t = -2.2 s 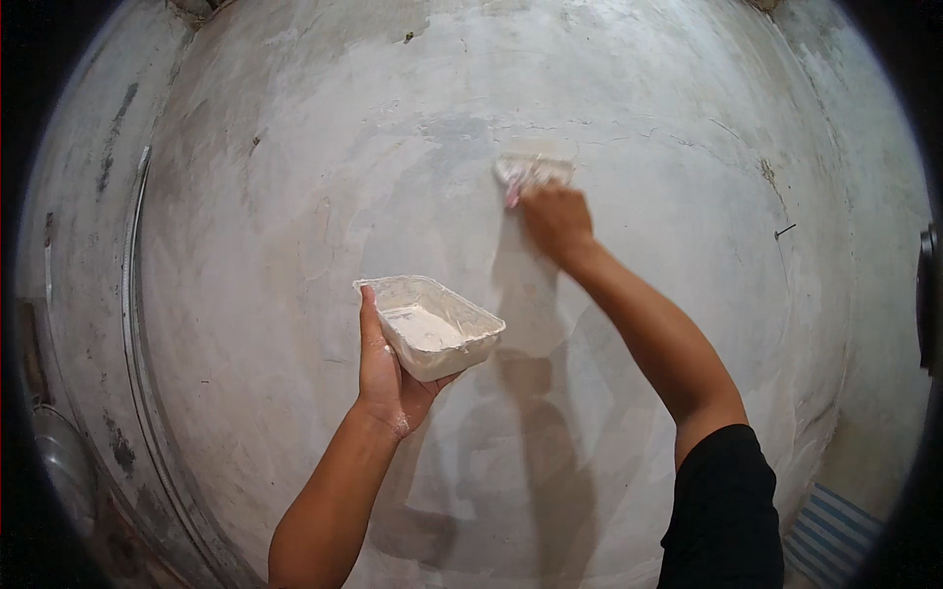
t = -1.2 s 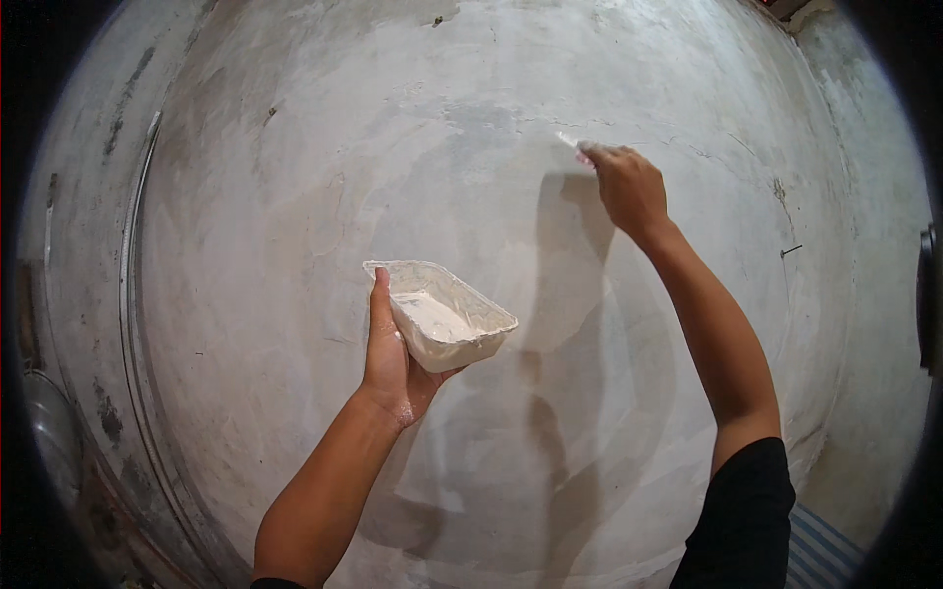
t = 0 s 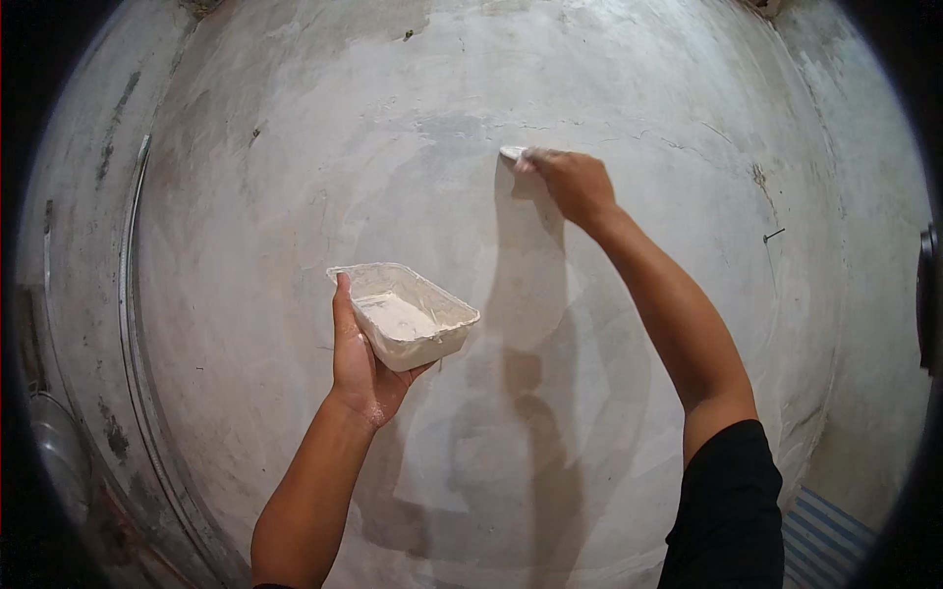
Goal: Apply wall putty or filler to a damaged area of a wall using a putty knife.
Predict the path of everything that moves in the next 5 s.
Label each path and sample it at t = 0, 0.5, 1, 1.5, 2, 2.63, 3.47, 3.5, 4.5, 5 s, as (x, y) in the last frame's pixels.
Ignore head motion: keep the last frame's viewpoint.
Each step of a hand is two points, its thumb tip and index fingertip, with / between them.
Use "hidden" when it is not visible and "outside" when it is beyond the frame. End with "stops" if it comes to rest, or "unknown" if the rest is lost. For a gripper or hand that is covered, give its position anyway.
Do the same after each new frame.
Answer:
rectangular plastic putty tub: (405, 315) (407, 321) (391, 324) (387, 329) (398, 309) (386, 340) (357, 426) (353, 431) (372, 466) (401, 473)
red plastic putty scraper: (520, 158) (538, 173) (539, 179) (501, 280) (512, 140) (555, 142) (468, 340) (463, 353) (397, 474) (423, 439)
left hand: (336, 276)/(407, 278) (342, 284)/(410, 286) (328, 294)/(394, 291) (324, 295)/(393, 293) (335, 273)/(408, 275) (319, 306)/(391, 304) (297, 409)/(350, 393) (295, 414)/(346, 397) (335, 465)/(385, 442) (358, 453)/(406, 439)
right hand: (534, 166)/(533, 162) (539, 199)/(525, 179) (539, 205)/(526, 189) (516, 292)/(493, 279) (501, 158)/(495, 156) (566, 162)/(560, 157) (479, 358)/(469, 343) (477, 370)/(468, 354) (402, 465)/(401, 454) (431, 424)/(427, 422)

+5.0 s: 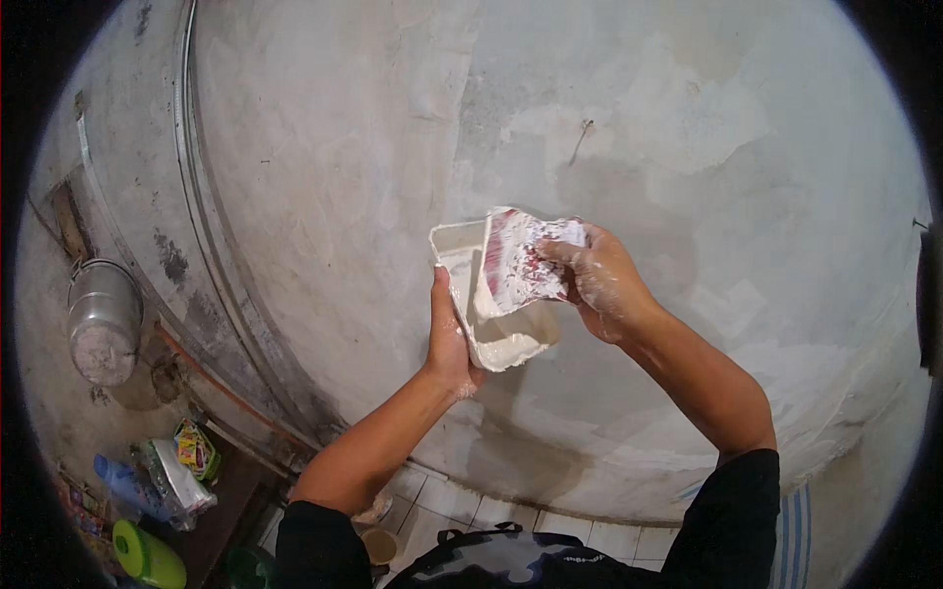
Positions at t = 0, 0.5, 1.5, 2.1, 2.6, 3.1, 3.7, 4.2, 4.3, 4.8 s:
rectangular plastic putty tub: (483, 299) (615, 253) (601, 253) (581, 269) (580, 265) (561, 262) (562, 266) (554, 262) (556, 259) (548, 261)
red plastic putty scraper: (526, 261) (681, 179) (672, 109) (679, 78) (678, 102) (716, 70) (702, 82) (702, 139) (729, 86) (662, 198)
left hand: (436, 263)/(501, 256) (550, 204)/(623, 213) (537, 208)/(607, 214) (521, 223)/(586, 232) (520, 220)/(590, 227) (494, 221)/(565, 223) (500, 218)/(568, 228) (490, 219)/(558, 225) (493, 219)/(561, 225) (485, 222)/(552, 224)
right hand: (542, 243)/(536, 240) (705, 166)/(702, 160) (675, 151)/(667, 119) (679, 100)/(681, 88) (657, 135)/(661, 107) (713, 98)/(707, 69) (694, 113)/(688, 74) (691, 167)/(689, 128) (719, 114)/(719, 78) (648, 220)/(648, 181)

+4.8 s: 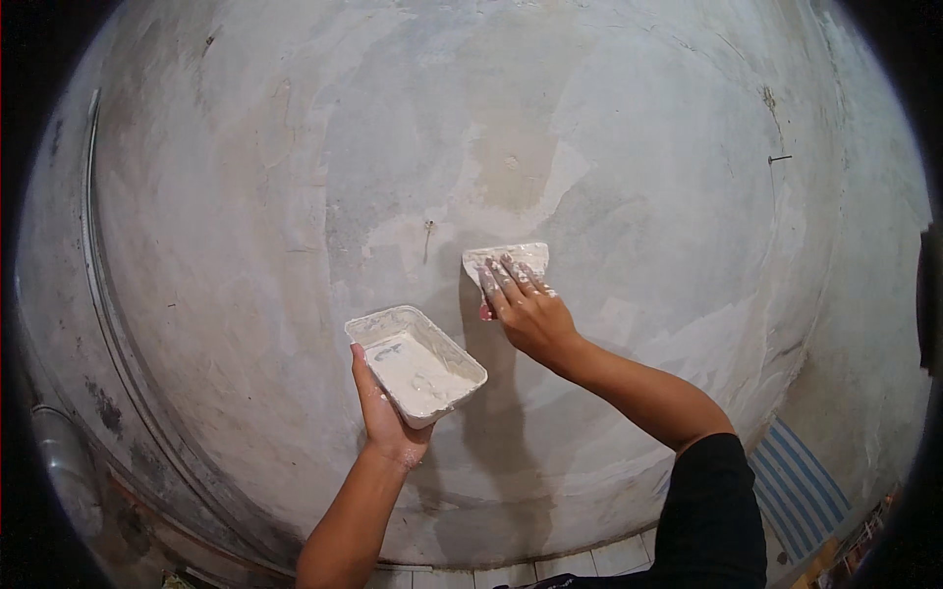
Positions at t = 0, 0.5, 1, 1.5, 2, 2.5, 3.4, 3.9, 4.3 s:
red plastic putty scraper: (504, 271) (501, 188) (527, 167) (507, 273) (530, 164) (527, 148) (507, 159) (568, 149) (511, 188)
right hand: (497, 295)/(486, 261) (494, 220)/(489, 184) (524, 206)/(508, 165) (499, 303)/(493, 270) (523, 202)/(516, 187) (519, 183)/(506, 149) (503, 193)/(493, 171) (556, 180)/(551, 151) (522, 223)/(496, 190)

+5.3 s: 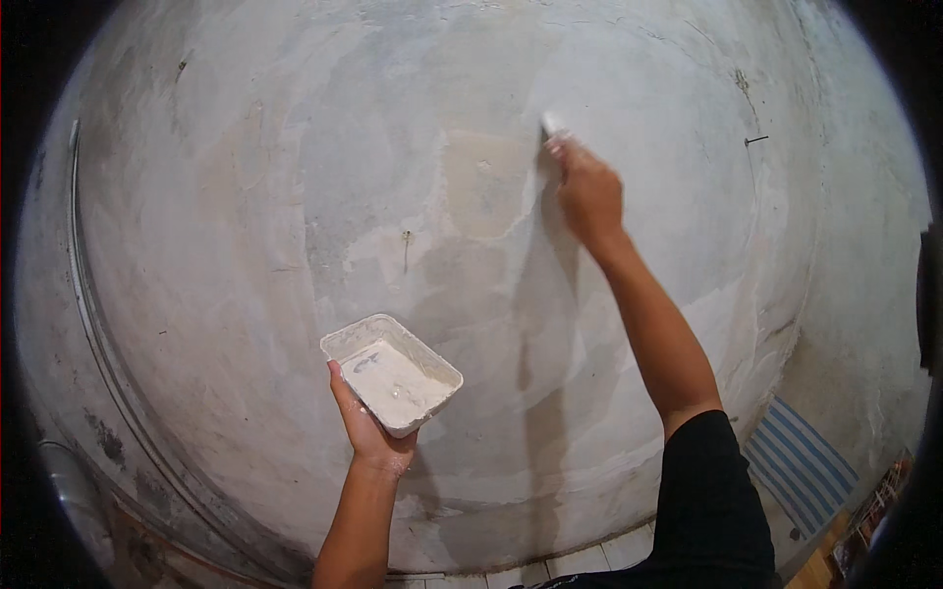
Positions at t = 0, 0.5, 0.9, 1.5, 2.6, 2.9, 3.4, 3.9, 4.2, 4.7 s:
rectangular plastic putty tub: (390, 374) (390, 374) (388, 375) (391, 373) (391, 378) (392, 375) (395, 380) (393, 395) (401, 405) (417, 408)
red plastic putty scraper: (557, 135) (477, 162) (455, 265) (475, 153) (459, 321) (465, 356) (475, 391) (521, 381) (494, 404) (509, 333)
left hand: (329, 366)/(379, 342) (330, 364)/(380, 344) (328, 367)/(378, 346) (332, 367)/(379, 346) (335, 371)/(383, 350) (338, 370)/(382, 350) (344, 368)/(390, 350) (351, 402)/(379, 381) (368, 431)/(384, 401) (382, 421)/(396, 397)
right hand: (559, 162)/(550, 153) (476, 201)/(454, 167) (461, 298)/(435, 264) (464, 186)/(452, 148) (481, 320)/(469, 322) (482, 378)/(473, 358) (492, 417)/(474, 398) (546, 373)/(538, 374) (512, 408)/(514, 396) (524, 344)/(528, 332)

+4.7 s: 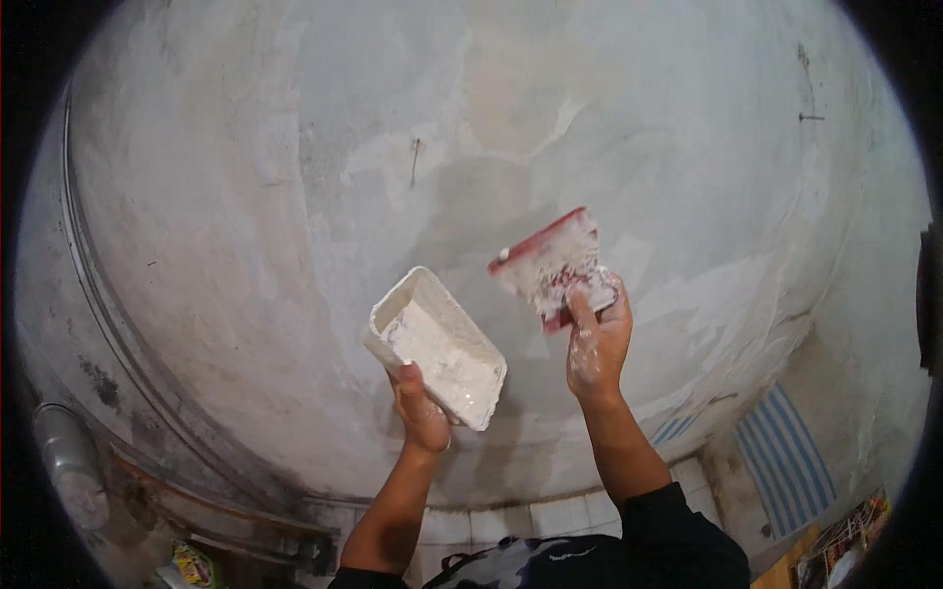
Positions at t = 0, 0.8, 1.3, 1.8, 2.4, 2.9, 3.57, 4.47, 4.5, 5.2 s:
rectangular plastic putty tub: (436, 348) (414, 337) (410, 338) (404, 336) (401, 337) (405, 332) hidden (402, 335) stops
red plastic putty scraper: (556, 269) (491, 133) (532, 80) (546, 82) (555, 95) (589, 3) (515, 138) (493, 170) (492, 169) (513, 98)
left hand: (395, 364)/(410, 332) (371, 352)/(387, 321) (370, 351)/(385, 321) (349, 347)/(383, 309) (345, 346)/(378, 309) (349, 339)/(385, 304) unknown
right hand: (573, 285)/(577, 271) (501, 172)/(493, 146) (533, 114)/(523, 86) (541, 134)/(530, 98) (564, 100)/(575, 90) (601, 9)/outside (527, 135)/(528, 125) (503, 180)/(504, 156) (505, 176)/(504, 152) (526, 98)/(530, 64)

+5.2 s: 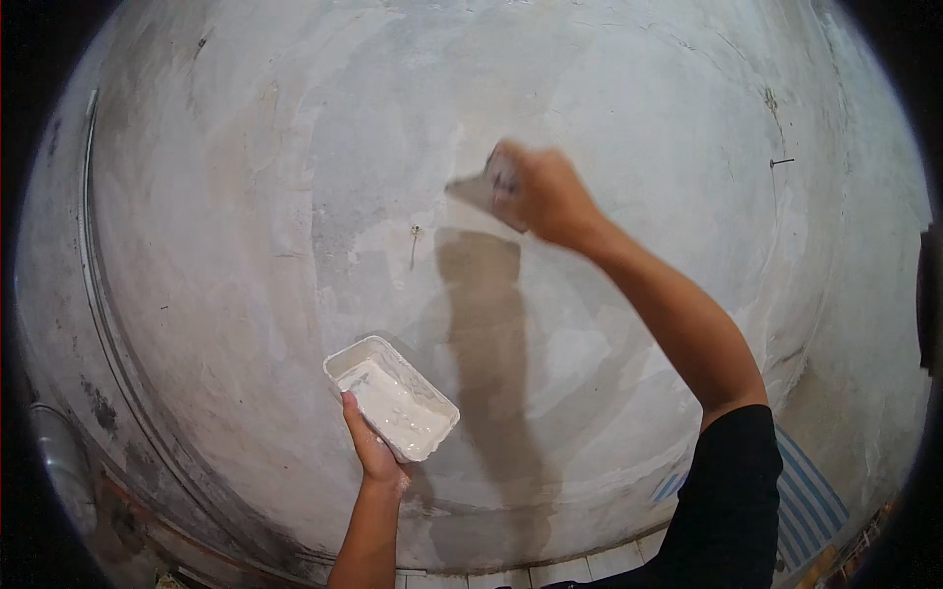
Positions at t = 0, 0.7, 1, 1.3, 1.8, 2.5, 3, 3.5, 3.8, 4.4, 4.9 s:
red plastic putty scraper: (492, 188) (488, 177) (512, 156) (576, 121) (500, 161) (556, 152) (439, 203) (556, 166) (466, 244) (494, 176) (486, 187)
right hand: (503, 188)/(506, 157) (502, 170)/(514, 145) (527, 150)/(547, 132) (581, 126)/(595, 110) (516, 163)/(530, 136) (567, 147)/(588, 135) (456, 209)/(464, 181) (569, 176)/(580, 153) (484, 260)/(488, 229) (511, 165)/(534, 150) (505, 189)/(518, 166)

